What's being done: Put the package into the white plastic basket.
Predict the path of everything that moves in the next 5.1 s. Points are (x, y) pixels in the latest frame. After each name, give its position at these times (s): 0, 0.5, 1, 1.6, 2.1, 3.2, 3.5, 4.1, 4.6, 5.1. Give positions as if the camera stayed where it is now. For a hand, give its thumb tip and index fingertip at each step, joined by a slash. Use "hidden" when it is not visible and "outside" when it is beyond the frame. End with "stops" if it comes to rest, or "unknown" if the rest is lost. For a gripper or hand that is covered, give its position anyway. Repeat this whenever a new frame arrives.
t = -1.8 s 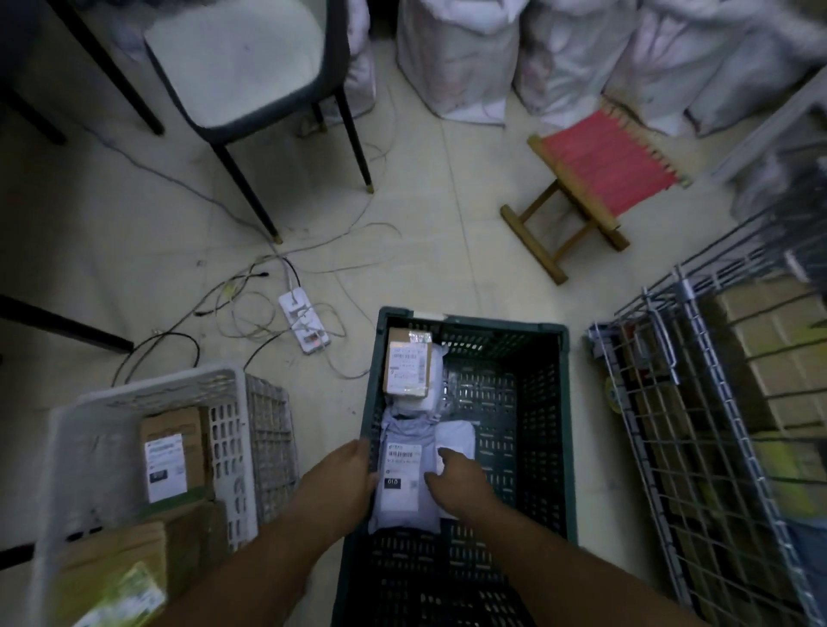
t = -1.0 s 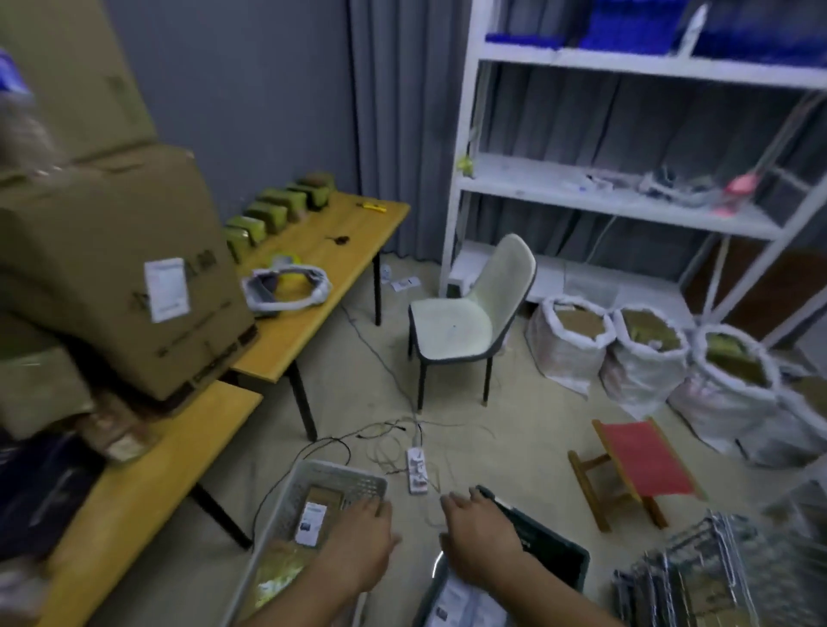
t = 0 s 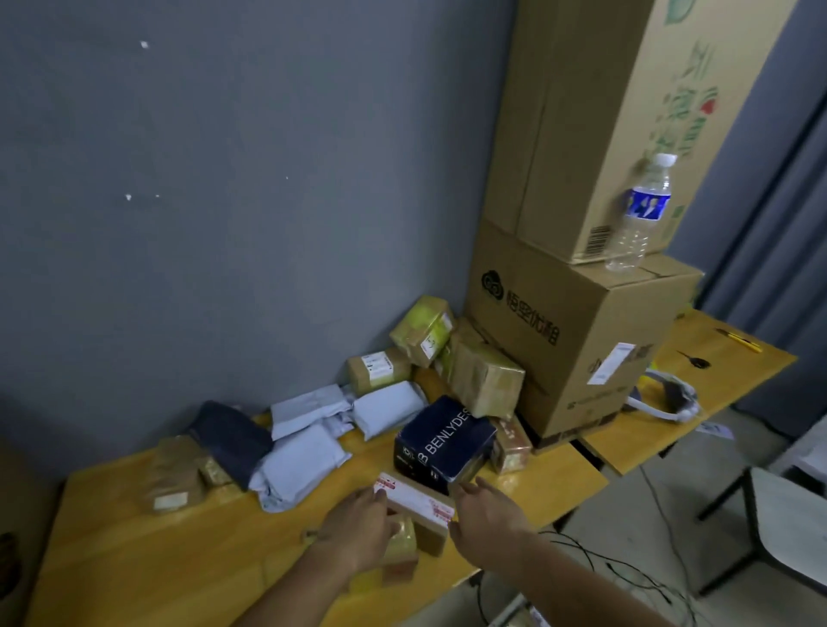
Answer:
flat cardboard box with red print and yellow tape: (381, 553) (376, 533) (361, 480) (339, 339) (323, 312) (324, 286) (328, 278) (314, 269) (340, 284) (461, 332)
left hand: (398, 520)/(385, 490) (358, 570)/(369, 506) (363, 484)/(359, 469) (316, 338)/(322, 351) (333, 319)/(319, 325) (289, 280)/(314, 305) (296, 298)/(306, 302) (293, 304)/(293, 291) (315, 320)/(318, 303) (423, 355)/(427, 339)
right hand: (450, 522)/(453, 494) (425, 506)/(426, 485) (401, 446)/(404, 443) (367, 341)/(381, 363) (334, 318)/(350, 328) (354, 309)/(352, 318) (354, 308)/(355, 311) (341, 300)/(343, 299) (361, 316)/(368, 313) (480, 371)/(484, 366)

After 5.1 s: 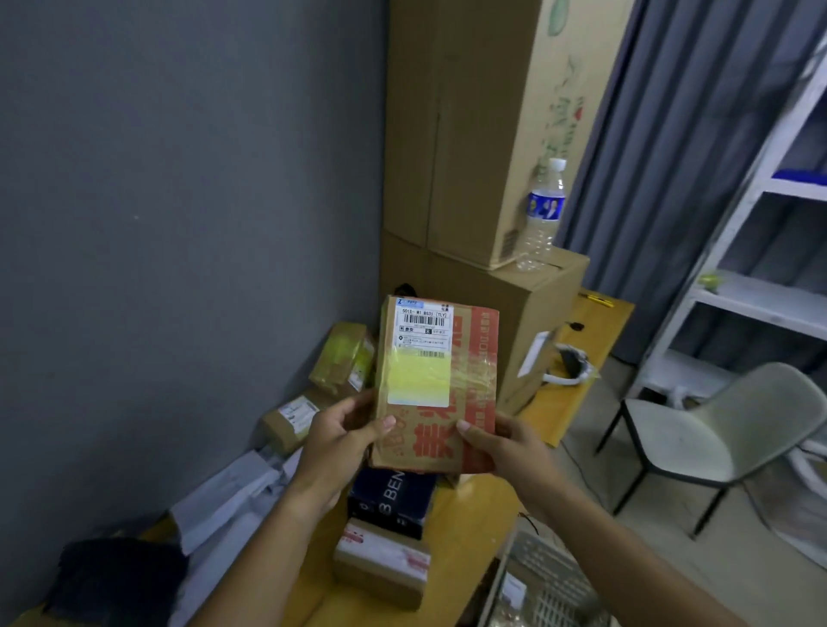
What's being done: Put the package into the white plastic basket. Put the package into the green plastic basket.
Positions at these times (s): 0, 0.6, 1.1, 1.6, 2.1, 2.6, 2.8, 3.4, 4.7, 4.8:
flat cardboard box with red print and yellow tape: (435, 385) (758, 533) (689, 512) (610, 546) (550, 567) (539, 582) (526, 584) (521, 593) hidden hidden
left hand: (390, 418)/(387, 396) (693, 551)/(678, 514) (644, 516)/(636, 496) (582, 555)/(575, 544) (528, 571)/(536, 568) (499, 574)/(502, 554) (500, 573)/(504, 554) (497, 575)/(500, 557) (571, 504)/(543, 482) (542, 505)/(512, 479)
right hand: (460, 421)/(457, 410) (798, 601)/(780, 584) (713, 539)/(703, 543) (620, 555)/(619, 558) (556, 576)/(557, 580) (546, 586)/(542, 596) (530, 589)/(532, 594) (524, 598)/(527, 609) (599, 508)/(578, 473) (574, 508)/(551, 470)

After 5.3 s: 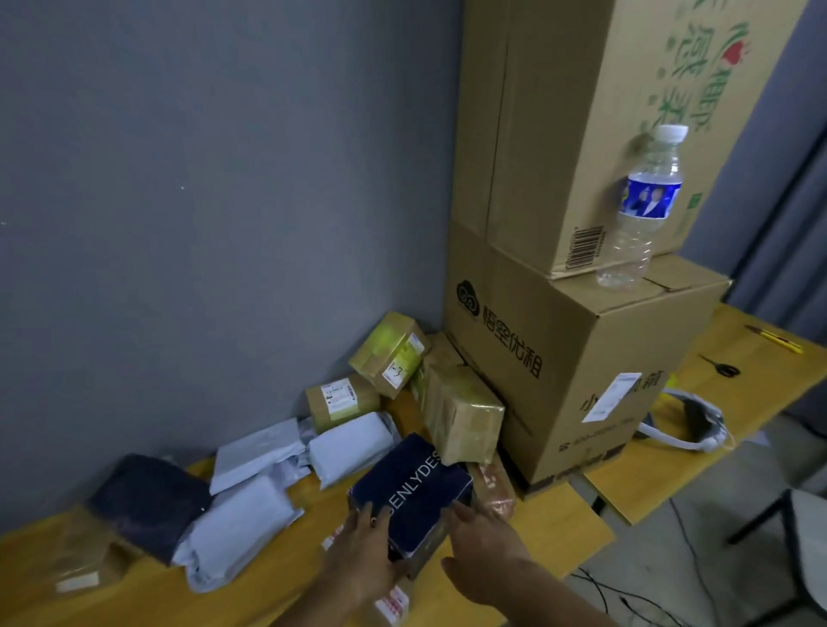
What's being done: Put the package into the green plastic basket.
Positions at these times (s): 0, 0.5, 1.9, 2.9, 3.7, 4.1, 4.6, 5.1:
navy BENLYDESIGN box: (411, 498) (422, 509) (350, 403) (398, 357) (464, 377) (627, 471) outside hidden
left hand: (414, 560)/(385, 502) (427, 536)/(393, 468) (266, 376)/(324, 414) (316, 368)/(331, 351) (379, 400)/(397, 372) (571, 537)/(568, 484) unknown
right hand: (446, 548)/(440, 500) (443, 527)/(447, 479) (374, 387)/(367, 409) (399, 372)/(406, 356) (477, 407)/(484, 383) (716, 594)/(710, 550) unknown

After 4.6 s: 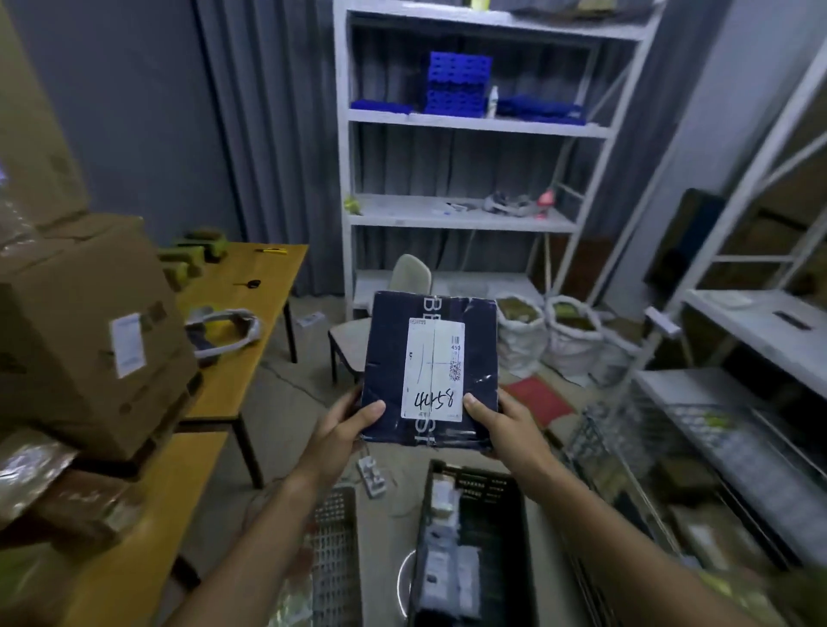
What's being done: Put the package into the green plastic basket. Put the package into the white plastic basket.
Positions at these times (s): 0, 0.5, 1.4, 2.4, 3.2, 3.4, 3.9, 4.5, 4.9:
navy BENLYDESIGN box: (430, 370) (514, 411) (469, 522) (448, 554) (452, 544) (454, 535) (459, 513) (459, 513) hidden
left hand: (385, 409)/(388, 388) (480, 433)/(482, 418) (461, 531)/(452, 529) (420, 546)/(422, 531) (425, 538)/(427, 530) (432, 530)/(436, 529) (450, 488)/(443, 489) (378, 466)/(366, 466) (165, 603)/(135, 588)
right hand: (466, 396)/(459, 389) (540, 440)/(535, 431) (480, 533)/(482, 526) (457, 563)/(463, 557) (463, 551)/(470, 548) (466, 544)/(470, 537) (480, 498)/(478, 492) (415, 445)/(408, 431) (227, 561)/(211, 515)

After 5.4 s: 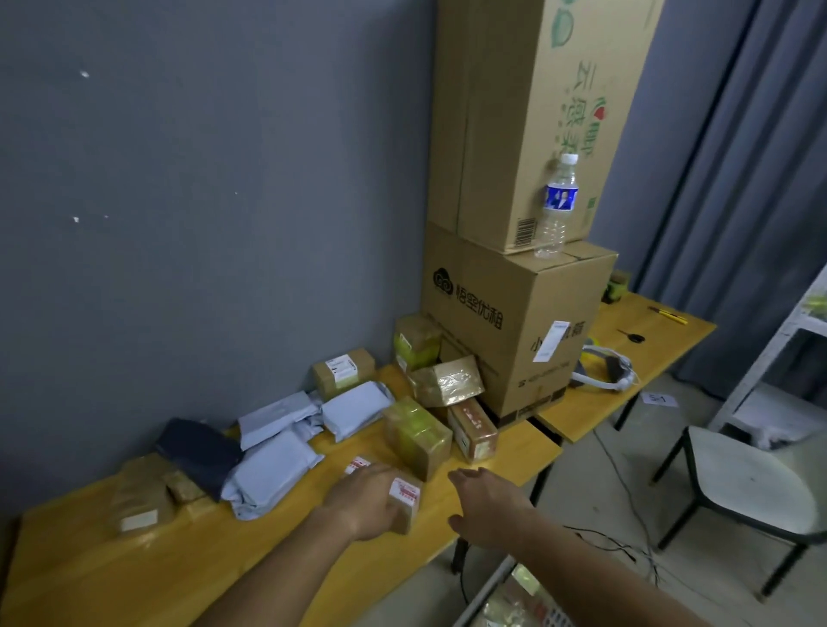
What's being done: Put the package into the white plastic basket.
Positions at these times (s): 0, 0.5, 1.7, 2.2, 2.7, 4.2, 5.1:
small cardboard box marked 1-3: (417, 437) (417, 437) (392, 377) (370, 333) (376, 319) (360, 288) (531, 363)
left hand: (401, 502)/(398, 471) (420, 456)/(428, 432) (359, 397)/(392, 359) (329, 333)/(328, 306) (348, 331)/(349, 313) (329, 309)/(334, 300) (482, 387)/(490, 371)
right hand: (451, 514)/(453, 479) (463, 453)/(462, 434) (420, 358)/(429, 383) (387, 328)/(389, 340) (375, 313)/(387, 333) (365, 305)/(369, 296) (538, 417)/(546, 387)

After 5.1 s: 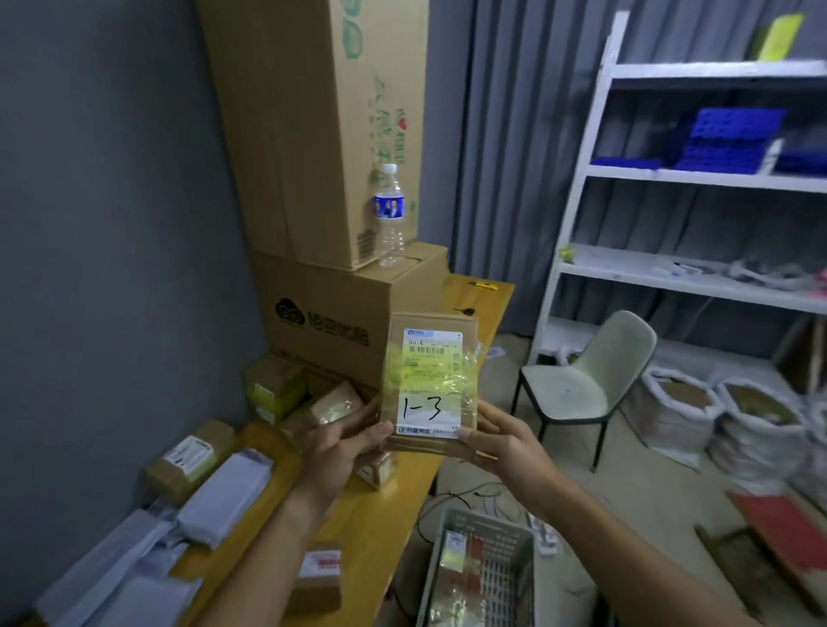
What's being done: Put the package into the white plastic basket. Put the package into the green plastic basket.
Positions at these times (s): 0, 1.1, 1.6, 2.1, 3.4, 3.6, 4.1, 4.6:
small cardboard box marked 1-3: (430, 383) (530, 467) (501, 504) (464, 546) (454, 552) stops
left hand: (393, 428)/(391, 405) (514, 477)/(514, 469) (490, 516)/(487, 511) (446, 546)/(433, 536) (461, 537)/(455, 537) (480, 512)/(477, 511) (513, 470)/(495, 463) (446, 508)/(412, 476)
right hand: (456, 435)/(450, 400) (557, 483)/(551, 482) (516, 501)/(512, 499) (473, 545)/(473, 543) (477, 534)/(477, 534) (493, 511)/(491, 508) (534, 466)/(516, 449) (467, 481)/(441, 454)

